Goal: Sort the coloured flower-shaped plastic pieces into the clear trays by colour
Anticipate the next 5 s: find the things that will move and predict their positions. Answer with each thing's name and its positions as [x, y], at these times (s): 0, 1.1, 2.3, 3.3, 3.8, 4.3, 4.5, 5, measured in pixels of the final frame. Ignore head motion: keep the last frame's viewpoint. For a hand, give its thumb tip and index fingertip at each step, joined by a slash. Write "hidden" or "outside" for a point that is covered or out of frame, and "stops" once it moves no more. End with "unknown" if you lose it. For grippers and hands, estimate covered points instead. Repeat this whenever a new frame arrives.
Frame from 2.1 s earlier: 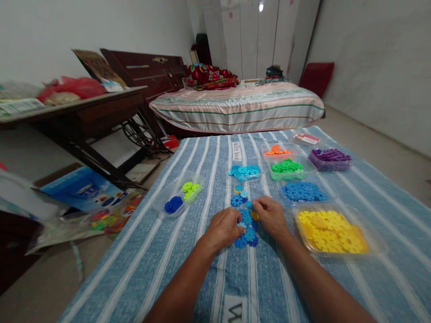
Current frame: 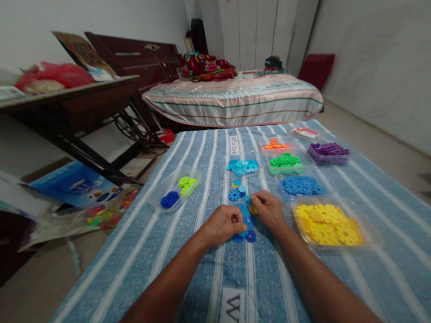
left hand: [247, 229]/[240, 229] [244, 219]/[247, 215] [233, 192]/[230, 195] [216, 237]/[213, 235] [221, 227]/[218, 227] [279, 202]/[279, 202] [240, 203]/[239, 207] [221, 236]/[219, 234]

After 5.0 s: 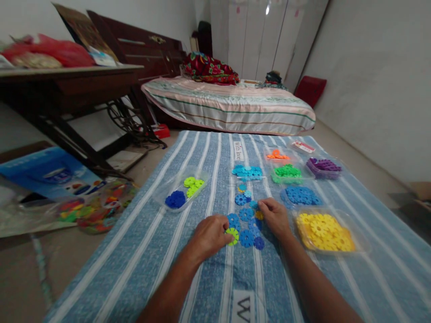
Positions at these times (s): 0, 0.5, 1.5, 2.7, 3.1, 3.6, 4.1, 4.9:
lime green flower piece: [232, 237] [234, 239] [233, 235] [231, 220] stops
small yellow flower piece: [259, 214] [259, 214] [260, 214] [261, 214] [260, 214] [261, 215] [261, 216] [277, 217]
left hand: [229, 238]/[227, 236] [229, 240]/[229, 237] [229, 230]/[230, 219] [225, 217]/[228, 210] [226, 215]/[228, 210] [226, 213]/[229, 211] [224, 201]/[228, 197] [227, 199]/[229, 197]
right hand: [260, 203]/[258, 209] [260, 204]/[258, 209] [260, 218]/[261, 213] [261, 218]/[261, 214] [261, 218]/[261, 213] [262, 219]/[262, 214] [263, 219]/[262, 215] [283, 219]/[279, 220]

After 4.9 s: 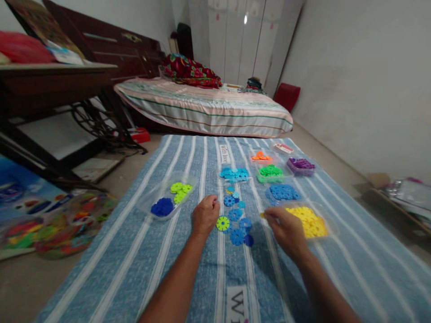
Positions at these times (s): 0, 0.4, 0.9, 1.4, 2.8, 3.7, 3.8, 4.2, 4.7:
light blue flower piece: [236, 195] [236, 195] [236, 195] [236, 195] hidden [232, 195] [233, 196] [237, 193] [240, 186]
right hand: [268, 215]/[265, 217] [291, 219]/[287, 217] [222, 232]/[222, 225] [227, 226]/[223, 231] [226, 189]/[226, 191] [233, 195]/[233, 194] [235, 195]/[234, 195] [239, 194]/[239, 197] [241, 187]/[243, 189]

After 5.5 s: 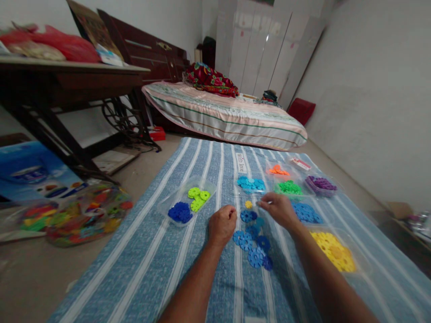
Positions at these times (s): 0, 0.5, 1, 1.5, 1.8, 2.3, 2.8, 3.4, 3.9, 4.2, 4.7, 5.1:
dark blue flower piece: [267, 263] [267, 263] [267, 263] [267, 263] [267, 263] [267, 263] [267, 263] [267, 263] [267, 263] [267, 263] [269, 262] [259, 252]
large blue flower piece: [246, 215] [246, 215] [245, 215] [300, 205] hidden hidden hidden hidden hidden hidden hidden hidden
left hand: [233, 212]/[236, 216] [233, 212]/[236, 216] [233, 212]/[235, 215] [233, 212]/[236, 214] [233, 212]/[236, 213] [232, 211]/[235, 214] [242, 217]/[240, 211] [242, 221]/[243, 221] [180, 210]/[183, 213] [221, 214]/[222, 219] [271, 269]/[269, 267] [256, 253]/[253, 258]
right hand: [261, 200]/[261, 203] [248, 221]/[248, 214] [247, 218]/[246, 219] [295, 205]/[292, 203] [265, 224]/[262, 226] [254, 218]/[255, 217] [256, 218]/[254, 214] [260, 218]/[255, 219] [261, 218]/[256, 219] stops

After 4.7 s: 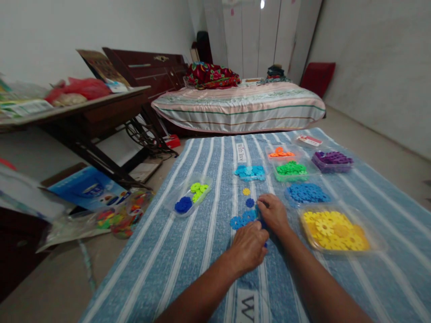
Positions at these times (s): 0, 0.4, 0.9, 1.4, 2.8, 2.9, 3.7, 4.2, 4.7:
dark blue flower piece: [265, 244] [251, 235] hidden hidden hidden hidden hidden hidden hidden
dark blue flower piece: [250, 203] [250, 203] [250, 203] [250, 203] [249, 200] [250, 200] [181, 197] hidden hidden
left hand: [266, 250]/[266, 248] [247, 236]/[245, 241] [182, 199]/[182, 202] [244, 239]/[244, 235] [249, 203]/[245, 201] [249, 203]/[246, 201] [179, 200]/[178, 204] [207, 192]/[208, 195] [245, 192]/[244, 192]

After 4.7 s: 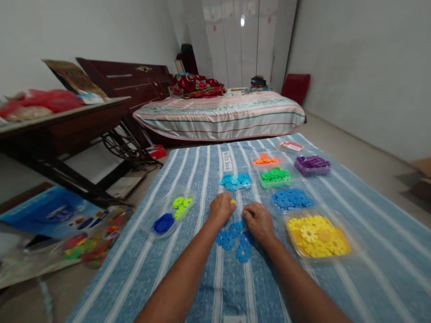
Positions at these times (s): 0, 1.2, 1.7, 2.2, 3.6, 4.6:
large blue flower piece: [222, 238] [226, 238] [234, 236] [225, 239] hidden [238, 228]
left hand: [233, 204]/[231, 204] [227, 246]/[225, 239] [235, 236]/[230, 236] [236, 217]/[234, 219] [244, 207]/[243, 208] [238, 226]/[234, 225]

